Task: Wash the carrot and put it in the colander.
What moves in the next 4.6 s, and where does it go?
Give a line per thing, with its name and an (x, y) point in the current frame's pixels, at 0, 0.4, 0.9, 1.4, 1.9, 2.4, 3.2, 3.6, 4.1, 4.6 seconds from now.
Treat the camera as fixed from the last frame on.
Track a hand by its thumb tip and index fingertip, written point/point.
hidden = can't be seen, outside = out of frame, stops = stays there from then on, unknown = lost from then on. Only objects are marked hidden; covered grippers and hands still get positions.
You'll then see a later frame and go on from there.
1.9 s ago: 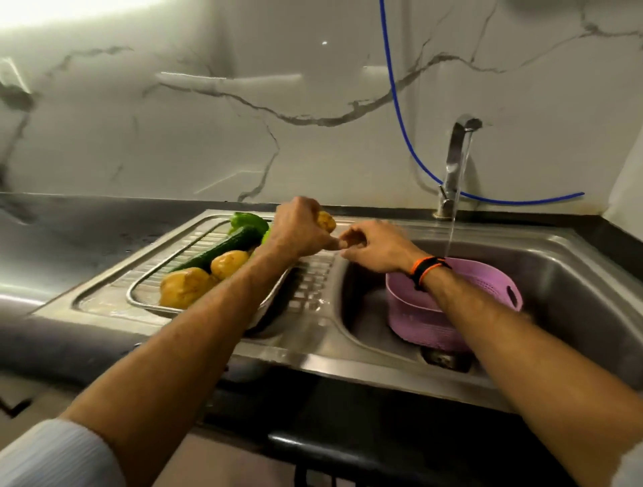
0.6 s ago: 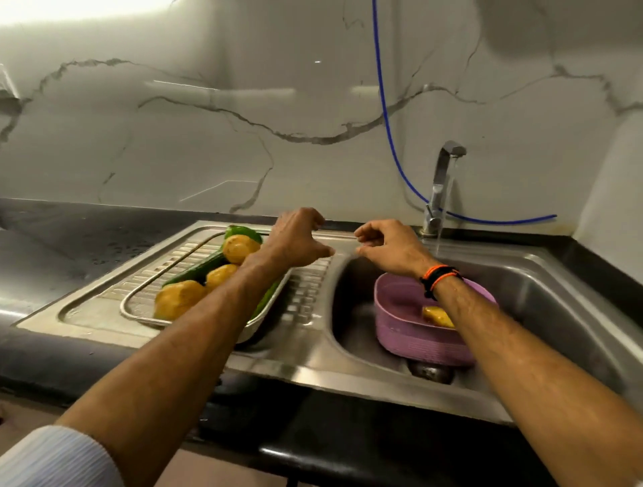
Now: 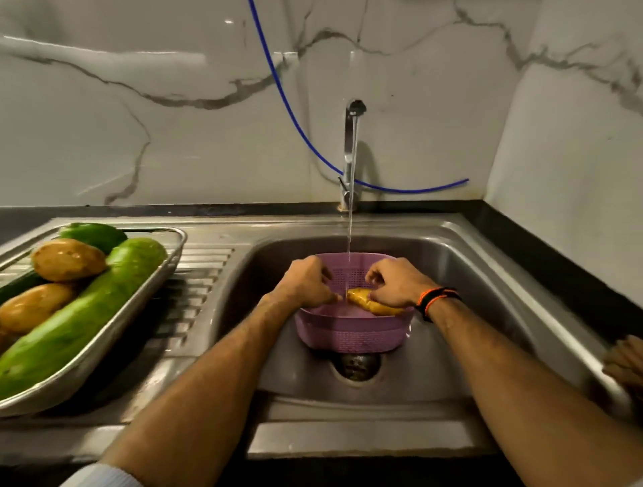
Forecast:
bumpy dark green bitter gourd: hidden hidden hidden hidden (348, 271) (346, 250) (344, 245) (350, 249) (350, 241) (343, 253)
left hand: (342, 300)/(330, 278) (345, 310)/(336, 290) (343, 311)/(335, 292) (343, 308)/(334, 294) (339, 280)/(329, 276) (349, 243)/(341, 230) (346, 243)/(340, 229) (351, 244)/(346, 228) (340, 242)/(355, 239) (346, 242)/(344, 226)
right hand: (363, 293)/(367, 281) (368, 303)/(380, 291) (361, 317)/(370, 301) (362, 313)/(356, 309) (347, 246)/(353, 259) (350, 223)/(355, 222) (344, 227)/(348, 217) (349, 222)/(354, 214) (355, 229)/(345, 229) (341, 220)/(346, 215)

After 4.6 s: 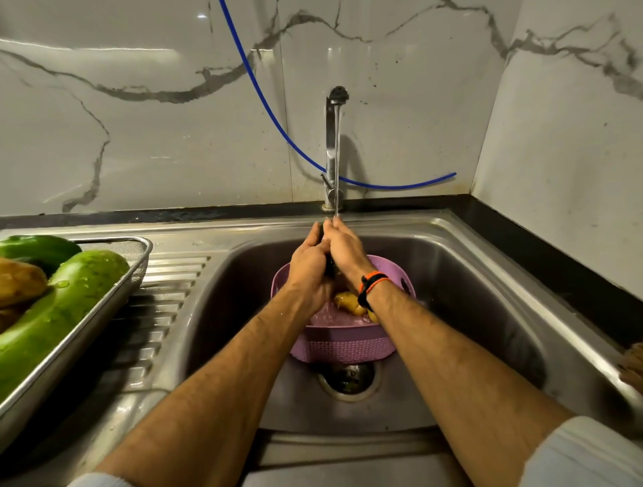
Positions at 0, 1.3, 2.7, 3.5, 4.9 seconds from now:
bumpy dark green bitter gourd: (330, 256) (335, 256) (323, 251) (326, 251) (314, 246)
left hand: (332, 244)/(329, 227) (338, 250)/(339, 231) (330, 250)/(320, 230) (332, 252)/(317, 227) (297, 262)/(297, 248)
right hand: (325, 220)/(331, 215) (329, 221)/(337, 214) (327, 225)/(324, 219) (327, 230)/(326, 218) (331, 242)/(334, 233)

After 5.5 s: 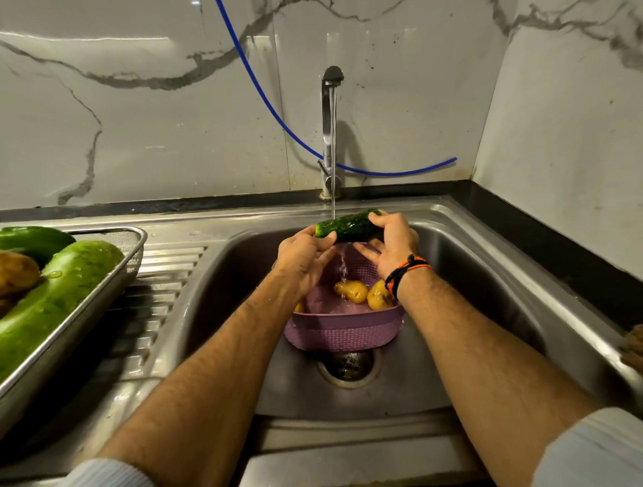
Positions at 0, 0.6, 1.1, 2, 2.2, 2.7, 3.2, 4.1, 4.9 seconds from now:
bumpy dark green bitter gourd: (351, 227) (276, 251) (255, 319) (180, 258) (142, 239) (137, 217) (99, 222) stops
left hand: (335, 240)/(333, 227) (289, 236)/(265, 232) (272, 297)/(251, 277) (207, 240)/(173, 234) (166, 217)/(119, 210) (105, 288)/(104, 284) (101, 292)/(109, 278) (303, 288)/(294, 271) (315, 298)/(309, 288)
right hand: (364, 222)/(370, 213) (289, 248)/(298, 236) (283, 331)/(289, 313) (219, 261)/(213, 248) (147, 244)/(140, 232) (131, 231)/(137, 198) (140, 244)/(108, 206) (348, 282)/(341, 265) (347, 311)/(353, 301)

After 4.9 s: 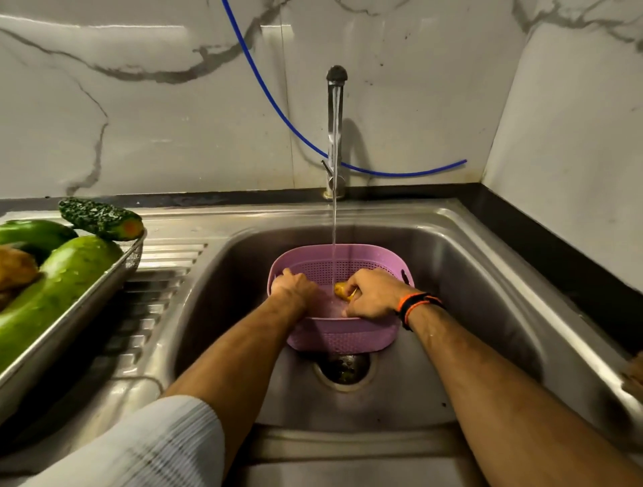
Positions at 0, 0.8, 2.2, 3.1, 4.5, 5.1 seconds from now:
small round yellow potato: hidden (327, 240) (325, 230) (327, 243) hidden (318, 225)
left hand: (313, 299)/(308, 289) (334, 251)/(322, 230) (336, 243)/(330, 222) (341, 249)/(327, 225) (328, 240)/(327, 223) (326, 242)/(325, 218)
right hand: (344, 314)/(352, 305) (329, 228)/(331, 229) (327, 219)/(320, 210) (320, 222)/(317, 224) (325, 211)/(324, 206) (326, 210)/(315, 215)

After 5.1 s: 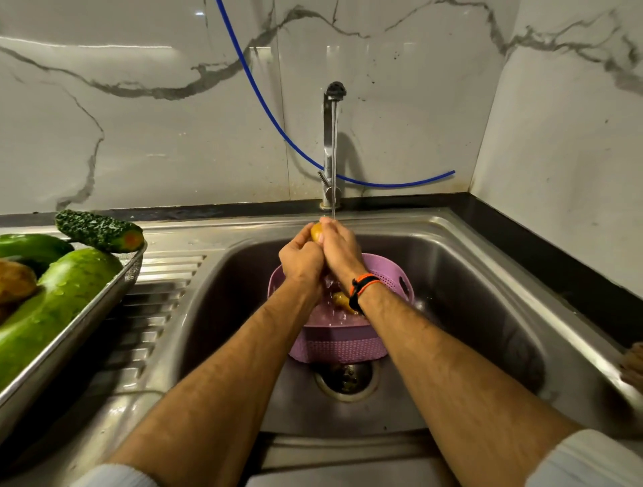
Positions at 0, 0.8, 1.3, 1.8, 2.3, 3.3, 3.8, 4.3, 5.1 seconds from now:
small round yellow potato: (318, 234) (330, 241) (332, 249) (331, 239) (331, 242) (327, 244) hidden hidden (330, 243)
left hand: (326, 250)/(324, 227) (332, 254)/(339, 232) (342, 252)/(321, 246) (335, 247)/(332, 237) (322, 239)/(338, 240) (320, 246)/(332, 229) (332, 214)/(351, 229) (309, 214)/(332, 221) (311, 218)/(347, 232)
right hand: (326, 219)/(314, 225) (324, 215)/(315, 225) (333, 231)/(331, 237) (337, 216)/(331, 232) (337, 212)/(325, 231) (319, 213)/(323, 214) (326, 215)/(319, 223) (322, 221)/(320, 215) (355, 223)/(341, 220)

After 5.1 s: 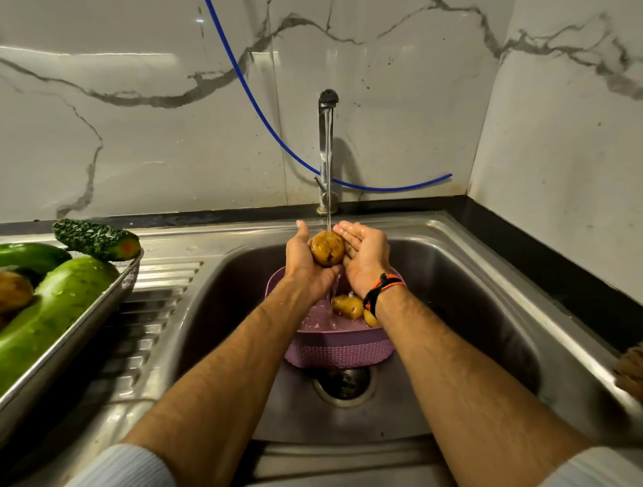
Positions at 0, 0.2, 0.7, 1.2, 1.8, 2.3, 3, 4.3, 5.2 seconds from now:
small round yellow potato: (327, 248) (325, 252) (262, 279) (245, 245) (183, 258) outside outside hidden hidden
plump yellow potato: (372, 315) (372, 315) (372, 315) (372, 315) (372, 315) (372, 315) (372, 315) (368, 313) (327, 265)
left hand: (307, 223)/(342, 237) (329, 225)/(333, 238) (274, 292)/(277, 283) (261, 258)/(258, 234) (203, 279)/(171, 224) outside outside (334, 321)/(325, 304) (317, 259)/(331, 256)
right hand: (350, 228)/(337, 225) (344, 230)/(330, 227) (290, 292)/(283, 303) (281, 322)/(285, 328) (199, 277)/(191, 249) (16, 321)/(22, 293) (4, 338)/(10, 307) (355, 310)/(359, 300) (312, 250)/(305, 251)

